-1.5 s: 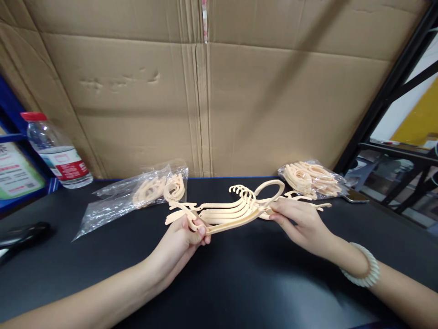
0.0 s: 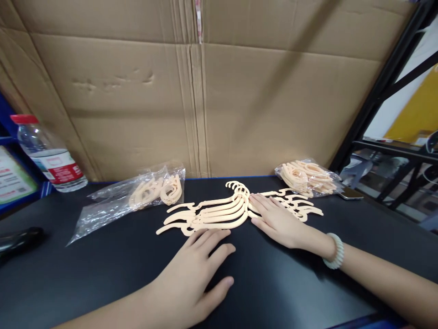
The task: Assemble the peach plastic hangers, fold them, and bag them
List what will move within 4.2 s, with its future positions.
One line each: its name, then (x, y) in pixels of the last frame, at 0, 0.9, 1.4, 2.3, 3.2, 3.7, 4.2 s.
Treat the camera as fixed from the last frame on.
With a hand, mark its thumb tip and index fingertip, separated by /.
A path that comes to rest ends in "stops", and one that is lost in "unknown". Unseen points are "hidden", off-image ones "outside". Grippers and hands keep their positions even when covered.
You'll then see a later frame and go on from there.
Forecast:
peach plastic folding hanger: (243, 216) (242, 210) (241, 209) (239, 205) stops
peach plastic folding hanger: (242, 209) (241, 203) (240, 203) (238, 199) stops
peach plastic folding hanger: (240, 203) (239, 198) (238, 197) (236, 195) stops
left hand: (226, 276)/(237, 253) (223, 263)/(233, 246) (220, 262)/(232, 244) (223, 260)/(229, 237) (221, 263)/(234, 249) stops
right hand: (252, 220)/(248, 199) (263, 215)/(250, 221) (265, 215)/(256, 216) (261, 211)/(248, 204) (271, 211)/(265, 214) (274, 211)/(269, 212) (282, 207)/(274, 203)

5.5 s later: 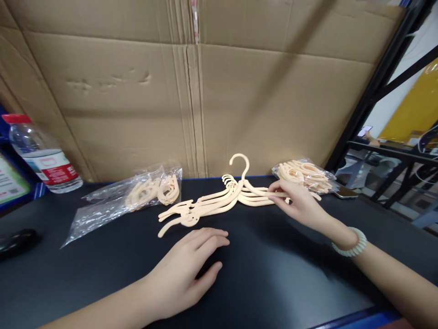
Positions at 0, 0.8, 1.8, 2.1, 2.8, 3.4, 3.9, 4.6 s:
peach plastic folding hanger: (238, 190) (230, 205) (230, 205) (234, 209) (235, 244) (239, 238) (231, 239) (232, 240)
left hand: (215, 264)/(231, 249) (211, 235)/(220, 222) (213, 230)/(214, 226) (210, 222)/(204, 214) (215, 226)/(213, 219) (217, 226)/(213, 221) (220, 232)/(218, 222) (222, 231)/(221, 224)
right hand: (271, 195)/(270, 195) (266, 210)/(254, 209) (264, 205)/(261, 196) (269, 197)/(265, 193) (259, 221)/(256, 216) (257, 207)/(267, 197) (254, 246)/(233, 234) (257, 264)/(234, 241)

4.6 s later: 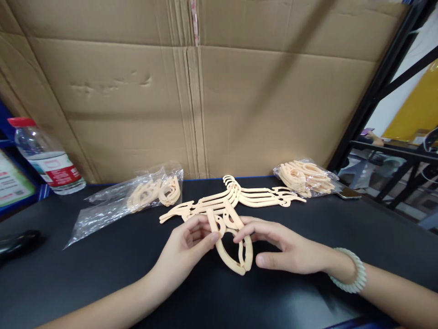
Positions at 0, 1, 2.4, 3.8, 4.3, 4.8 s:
peach plastic folding hanger: (237, 200) (237, 200) (237, 200) (239, 192) (256, 174) (238, 197)
left hand: (223, 233)/(222, 226) (210, 237)/(216, 237) (214, 245)/(219, 244) (205, 226)/(207, 220) (201, 218)/(198, 209) (194, 212)/(196, 204)
right hand: (257, 267)/(234, 243) (275, 201)/(270, 199) (273, 208)/(267, 205) (273, 195)/(270, 192) (275, 187)/(277, 191) (267, 198)/(268, 200)

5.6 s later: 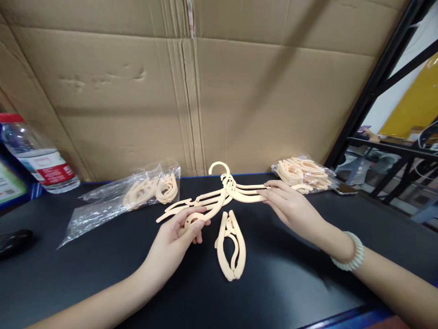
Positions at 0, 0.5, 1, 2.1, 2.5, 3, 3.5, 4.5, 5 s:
peach plastic folding hanger: (228, 196) (227, 194) (226, 192) (232, 201) (235, 211) (234, 235) (232, 233) (230, 239) (230, 238)
left hand: (206, 217)/(207, 209) (205, 216)/(206, 214) (206, 217)/(207, 215) (205, 213)/(201, 215) (203, 213)/(199, 218) (214, 219)/(214, 225) (219, 224)/(217, 230) (226, 231)/(228, 234) (226, 234)/(227, 234)
right hand: (267, 199)/(259, 199) (268, 193)/(271, 193) (269, 191)/(262, 182) (274, 182)/(279, 191) (276, 179)/(277, 192) (258, 205)/(255, 186) (250, 231)/(246, 231) (258, 263)/(228, 225) (257, 267)/(227, 228)

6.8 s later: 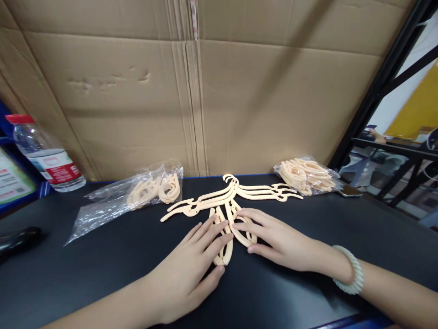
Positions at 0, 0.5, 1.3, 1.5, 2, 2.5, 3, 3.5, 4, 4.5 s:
peach plastic folding hanger: (235, 193) (235, 193) (236, 193) (237, 194) (240, 189) (257, 168) (242, 192) (235, 192) stops
left hand: (220, 265)/(238, 237) (219, 268)/(236, 238) (210, 227)/(217, 221) (210, 226)/(217, 221) (206, 218)/(210, 216) (201, 212)/(202, 203) (188, 205)/(195, 197) (205, 215)/(209, 198) (202, 212)/(208, 201) (202, 212)/(208, 203)
right hand: (250, 250)/(230, 224) (250, 248)/(234, 220) (263, 205)/(254, 197) (262, 203)/(259, 203) (264, 196)/(265, 198) (277, 183)/(273, 181) (270, 196)/(265, 194) (267, 201)/(257, 198) (267, 197)/(272, 195) (269, 193)/(267, 190)

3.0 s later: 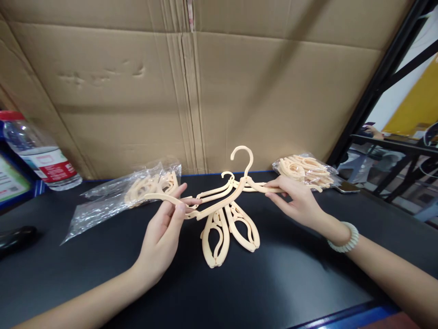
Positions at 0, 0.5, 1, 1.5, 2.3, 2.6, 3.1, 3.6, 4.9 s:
peach plastic folding hanger: (240, 188) (234, 188) (231, 188) (231, 187) (232, 192) (236, 200) (238, 206) (237, 213) (229, 224)
left hand: (186, 202)/(193, 194) (203, 213)/(207, 195) (200, 209)/(206, 198) (200, 210)/(206, 200) (200, 209)/(201, 205) (202, 210)/(202, 206) (203, 212)/(204, 210) (208, 214)/(207, 214) (220, 227)/(217, 223)
right hand: (268, 193)/(264, 191) (265, 198)/(255, 195) (265, 194)/(270, 192) (268, 190)/(265, 187) (271, 187)/(269, 174) (275, 180)/(277, 177) (276, 179)/(280, 184) (268, 191)/(264, 192) (260, 254)/(231, 217)

